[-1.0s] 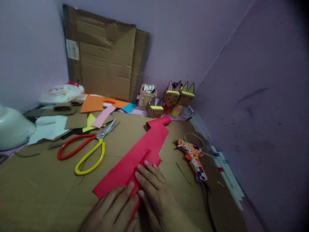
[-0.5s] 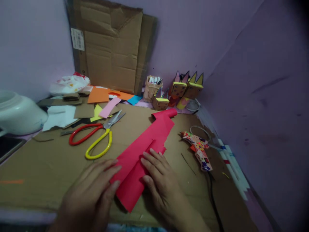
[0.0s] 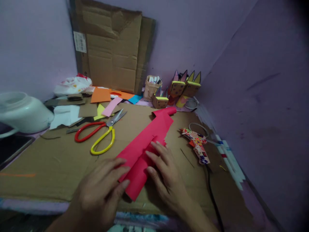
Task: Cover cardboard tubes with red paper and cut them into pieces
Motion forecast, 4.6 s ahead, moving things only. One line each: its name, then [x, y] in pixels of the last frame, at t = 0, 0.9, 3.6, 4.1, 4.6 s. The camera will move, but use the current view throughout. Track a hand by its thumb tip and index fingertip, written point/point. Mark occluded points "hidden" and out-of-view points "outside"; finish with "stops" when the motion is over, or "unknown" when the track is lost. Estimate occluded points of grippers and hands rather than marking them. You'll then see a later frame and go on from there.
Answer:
long cardboard tube wrapped in red paper: [142, 169] [140, 167] [216, 145] [207, 145] [201, 145]
scissors with red and yellow handles: [104, 128] [104, 128] hidden hidden [116, 130]
square piece of red paper: hidden hidden [167, 132] [154, 149] [142, 164]
left hand: [120, 180]/[127, 170] [135, 140]/[129, 142] unknown
right hand: [149, 166]/[145, 153] [140, 150]/[155, 134] [226, 169]/[194, 123] unknown

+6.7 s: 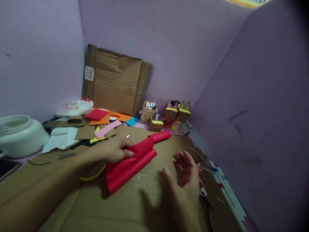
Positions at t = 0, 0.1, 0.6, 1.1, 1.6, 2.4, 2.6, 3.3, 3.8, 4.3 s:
long cardboard tube wrapped in red paper: [131, 168] [131, 168] [133, 171] [131, 168] [130, 170] [130, 169] [130, 169] [130, 170] [131, 182] [134, 181]
left hand: [134, 156]/[127, 160] [133, 159]/[126, 160] [135, 160]/[128, 159] [133, 149]/[129, 153] [134, 151]/[130, 157] [134, 151]/[131, 157] [134, 151]/[131, 157] [144, 151]/[137, 155] [147, 161]/[140, 165] [130, 190]/[129, 179]
right hand: [165, 166]/[180, 153] [153, 181]/[156, 164] [133, 184]/[132, 176] [129, 185]/[128, 163] [126, 183]/[128, 164] [121, 182]/[123, 164] [122, 184]/[124, 165] [126, 184]/[131, 166] [125, 197]/[134, 176] [126, 203]/[134, 177]

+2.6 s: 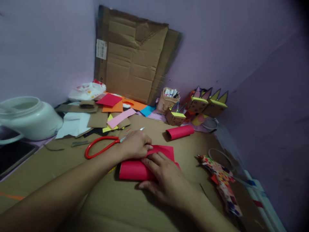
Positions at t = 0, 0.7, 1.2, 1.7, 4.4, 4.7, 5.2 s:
long cardboard tube wrapped in red paper: [145, 168] [145, 169] [146, 183] [150, 183] hidden hidden [163, 192]
left hand: [150, 147]/[146, 152] [162, 148]/[153, 152] [165, 160]/[157, 164] [146, 196]/[145, 181] unknown
right hand: [137, 186]/[138, 162] [141, 185]/[146, 164] [141, 202]/[149, 177] [141, 207]/[150, 178] unknown

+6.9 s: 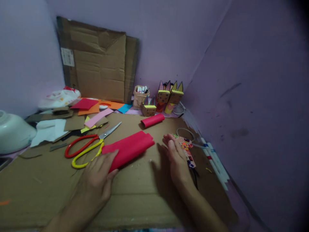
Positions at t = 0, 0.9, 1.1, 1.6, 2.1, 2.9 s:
long cardboard tube wrapped in red paper: [128, 150] [134, 149] [133, 148] [138, 146] [129, 152] [144, 142]
left hand: [113, 168]/[118, 153] [122, 153]/[118, 147] [123, 152]/[120, 151] [126, 153]/[126, 142] [118, 144]/[116, 156] [96, 145]/[95, 133]
right hand: [167, 141]/[164, 135] [148, 150]/[148, 133] [147, 151]/[146, 134] [143, 146]/[143, 140] [138, 153]/[136, 143] [149, 138]/[151, 138]

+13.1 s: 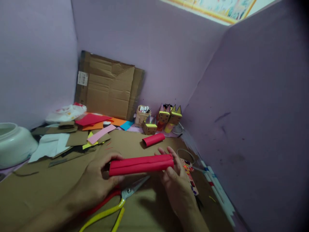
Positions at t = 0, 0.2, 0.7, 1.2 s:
long cardboard tube wrapped in red paper: [141, 165] [138, 167] [135, 163] [133, 160]
left hand: [122, 173]/[123, 162] [115, 171]/[117, 162] [119, 165]/[116, 155] [119, 159]/[115, 150]
right hand: [166, 168]/[167, 150] [161, 175]/[162, 151] [156, 174]/[162, 152] [183, 165]/[174, 150]

